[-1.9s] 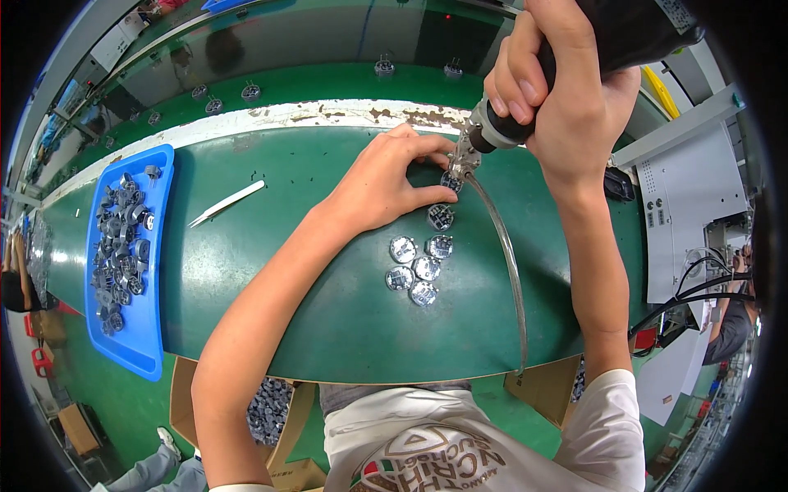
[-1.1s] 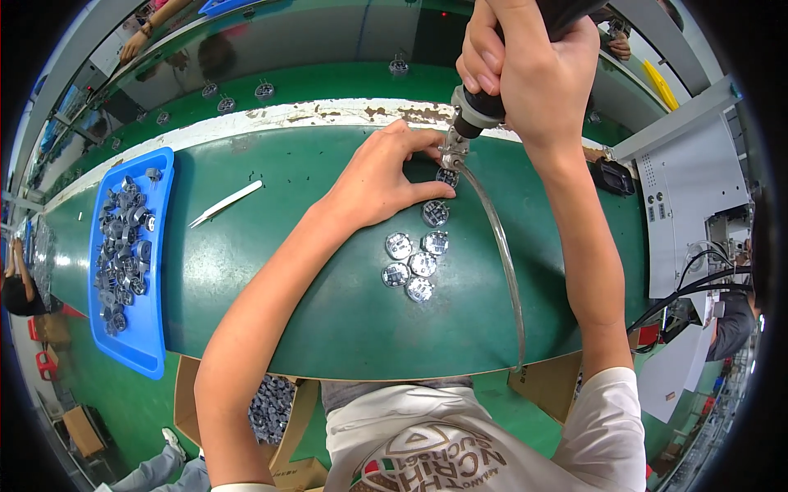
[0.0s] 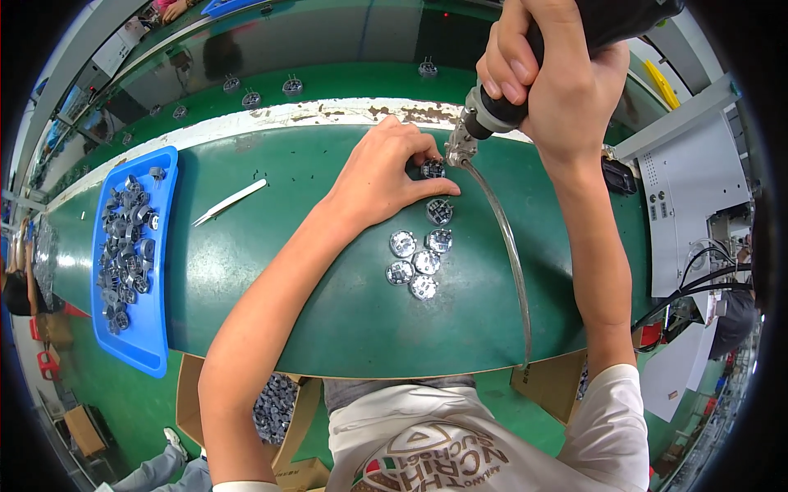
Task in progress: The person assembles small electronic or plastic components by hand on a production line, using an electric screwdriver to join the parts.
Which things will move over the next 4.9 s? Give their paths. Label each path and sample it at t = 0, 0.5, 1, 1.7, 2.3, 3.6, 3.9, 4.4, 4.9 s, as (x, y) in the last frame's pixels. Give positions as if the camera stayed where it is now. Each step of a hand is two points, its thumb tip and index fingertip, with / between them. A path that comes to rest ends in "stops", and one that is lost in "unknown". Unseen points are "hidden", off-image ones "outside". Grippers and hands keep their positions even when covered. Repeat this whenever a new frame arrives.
black electric screwdriver: (552, 55) (544, 53) (528, 54) (610, 39) (617, 35) (552, 49) (531, 47) (535, 43) (561, 45)
small round plug component: (432, 170) (432, 171) (432, 171) (431, 182) (430, 205) stops
small round plug component: (440, 210) (440, 210) (440, 210) (436, 219) (438, 252) stops
small round plug component: (438, 241) (438, 241) (438, 241) (438, 243) (460, 271) stops
small round plug component: (292, 86) (292, 86) (292, 86) (292, 86) (292, 86) (452, 174) (452, 173) (452, 172) (433, 166)
left hand: (450, 193)/(424, 163) (450, 192)/(423, 164) (452, 192)/(421, 164) (445, 205)/(424, 176) (359, 87)/(338, 77) (439, 188)/(446, 162) (442, 188)/(446, 162) (441, 190)/(437, 158) (450, 191)/(417, 156)
right hand: outside/(508, 12) outside/(499, 8) outside/(481, 11) outside outside outside/(503, 12) outside/(492, 16) outside/(493, 7) outside

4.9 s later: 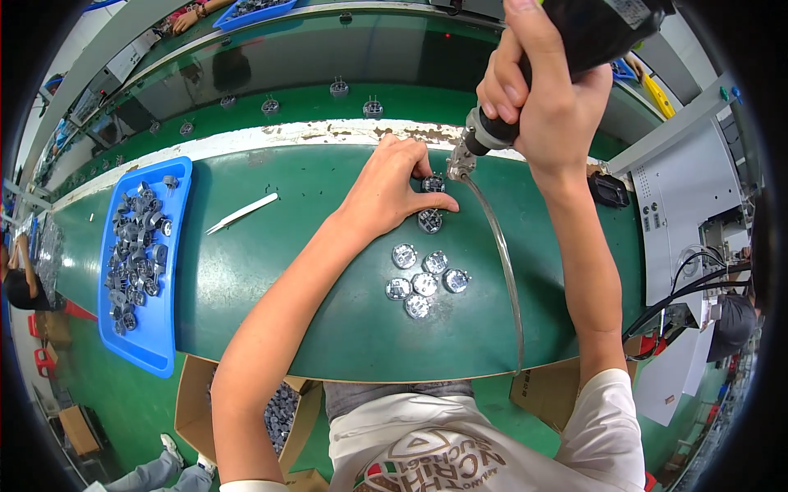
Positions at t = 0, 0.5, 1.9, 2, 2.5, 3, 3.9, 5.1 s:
black electric screwdriver: (544, 74) (529, 73) (598, 57) (603, 61) (591, 64) (534, 73) (503, 70) (529, 68)
small round plug component: (432, 184) (432, 186) (431, 214) stops
small round plug component: (372, 109) (372, 109) (372, 109) (435, 101) (455, 168) (435, 187) (437, 187) (422, 182)
left hand: (449, 208)/(418, 175) (451, 209)/(417, 177) (430, 118)/(403, 100) (429, 114)/(408, 94) (436, 185)/(445, 144) (442, 206)/(453, 160) (435, 202)/(448, 161) (445, 206)/(423, 173)
right hand: outside/(508, 32) outside/(494, 43) outside/(555, 6) outside/(555, 8) outside/(554, 10) outside/(487, 31) outside/(462, 35) outside/(487, 27)

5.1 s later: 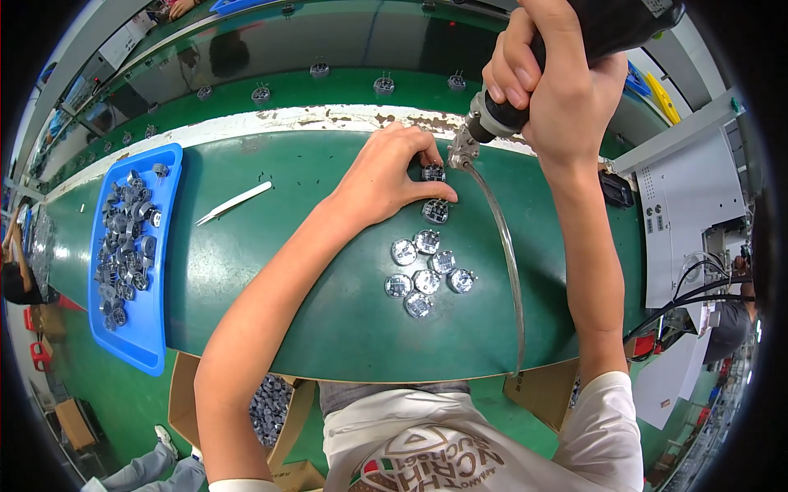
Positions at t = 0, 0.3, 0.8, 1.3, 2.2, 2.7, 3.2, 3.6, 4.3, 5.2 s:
black electric screwdriver: (557, 59) (549, 61) (531, 58) (565, 54) (634, 55) (574, 72) (548, 66) (528, 63) (603, 61) (542, 60)
small round plug component: (436, 210) (436, 210) (436, 210) (435, 218) (413, 234) stops
small round plug component: (432, 173) (434, 173) (434, 174) (431, 183) (421, 206) stops
small round plug component: (383, 85) (383, 85) (383, 85) (383, 85) (442, 117) (449, 177) (447, 177) (447, 177) (436, 169) (431, 171)
left hand: (449, 198)/(427, 162) (449, 197)/(426, 162) (451, 199)/(426, 167) (444, 207)/(423, 173) (441, 132)/(438, 100) (446, 195)/(448, 148) (443, 192)/(451, 151) (443, 195)/(444, 151) (446, 193)/(441, 155) (447, 194)/(420, 163)
right hand: outside/(513, 12) outside/(507, 15) outside/(492, 23) outside/(529, 12) unknown

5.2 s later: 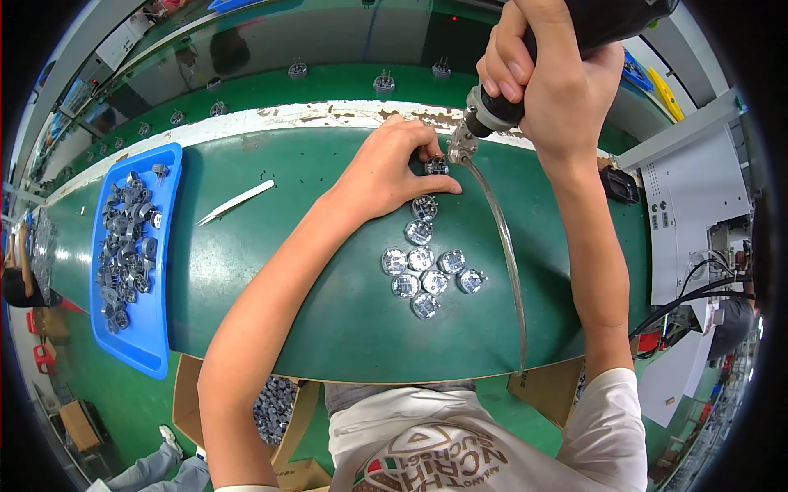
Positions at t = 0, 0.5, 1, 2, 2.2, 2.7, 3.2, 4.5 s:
black electric screwdriver: (552, 54) (522, 42) (627, 55) (619, 58) (569, 51) (545, 58) (540, 57) (557, 57)
small round plug component: (419, 232) (419, 232) (405, 235) (389, 238) stops
small round plug component: (425, 208) (425, 208) (435, 223) (421, 242) stops
small round plug component: (435, 167) (436, 167) (431, 184) (427, 206) stops
small round plug component: (383, 84) (383, 84) (383, 84) (472, 170) (461, 174) (455, 176) (455, 177) (440, 168)
left hand: (451, 190)/(423, 160) (452, 190)/(423, 160) (440, 211)/(425, 171) (440, 185)/(448, 146) (442, 193)/(447, 151) (442, 193)/(443, 149) (443, 195)/(441, 149) (447, 191)/(425, 161)
right hand: outside/(509, 10) outside/(480, 4) unknown

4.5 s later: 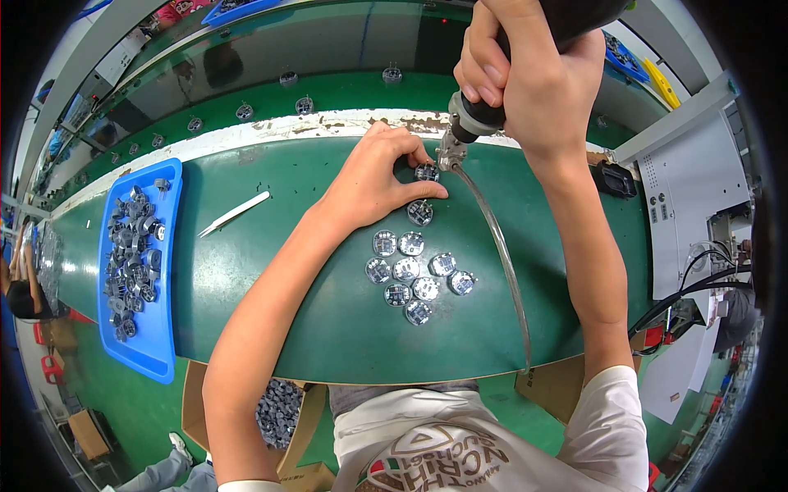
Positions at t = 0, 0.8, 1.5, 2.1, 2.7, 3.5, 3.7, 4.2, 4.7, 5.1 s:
black electric screwdriver: (526, 55) (491, 44) (656, 43) (653, 44) (606, 65) (542, 55) (539, 57) (619, 75) (577, 75) (570, 74)
small round plug component: (426, 173) (427, 173) (392, 239) stops
small round plug component: (304, 106) (304, 106) (304, 106) (387, 99) (433, 175) (428, 179) (432, 181) stops
left hand: (440, 195)/(417, 166) (439, 196)/(413, 168) (386, 176)/(372, 141) (404, 126)/(391, 112) (445, 216)/(439, 188) (446, 212)/(431, 187) (450, 214)/(433, 189) (449, 212)/(420, 187) stops
right hand: outside/(482, 5) outside/(444, 6) unknown

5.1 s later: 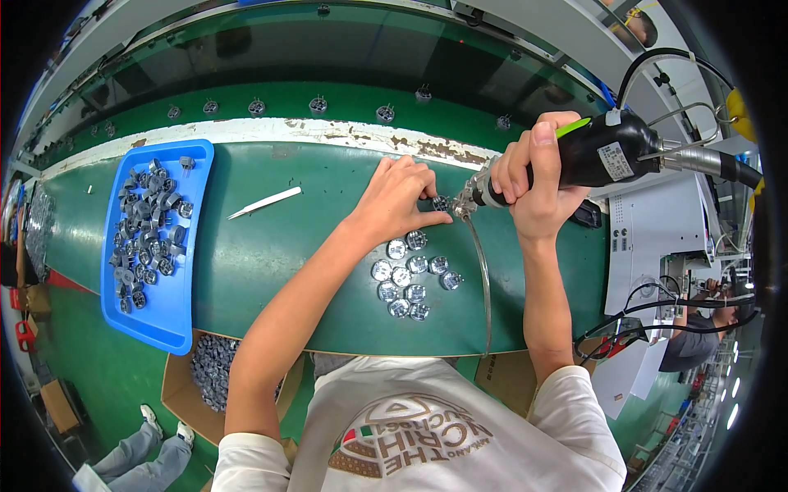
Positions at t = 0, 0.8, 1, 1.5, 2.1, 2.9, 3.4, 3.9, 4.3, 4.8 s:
black electric screwdriver: (560, 161) (623, 176) (615, 165) (608, 168) (558, 150) (537, 142) (617, 173) (562, 151) (551, 145) (540, 139)
small round plug component: (442, 204) (425, 227) stops
small round plug component: (384, 113) (384, 113) (384, 113) (449, 197) (439, 201) (439, 198) (436, 196) stops
left hand: (444, 222)/(423, 200) (428, 194)/(418, 161) (413, 122)/(397, 108) (441, 203)/(440, 184) (443, 216)/(440, 192) (439, 214)/(436, 192) (445, 214)/(426, 187) stops
right hand: (529, 123)/(535, 126) (620, 133)/(609, 138) (609, 121)/(595, 128) (601, 119)/(589, 123) (539, 103)/(537, 109) (509, 95)/(512, 120) (625, 122)/(608, 119) (545, 102)/(543, 111) (532, 99)/(533, 105) (523, 94)/(514, 99)

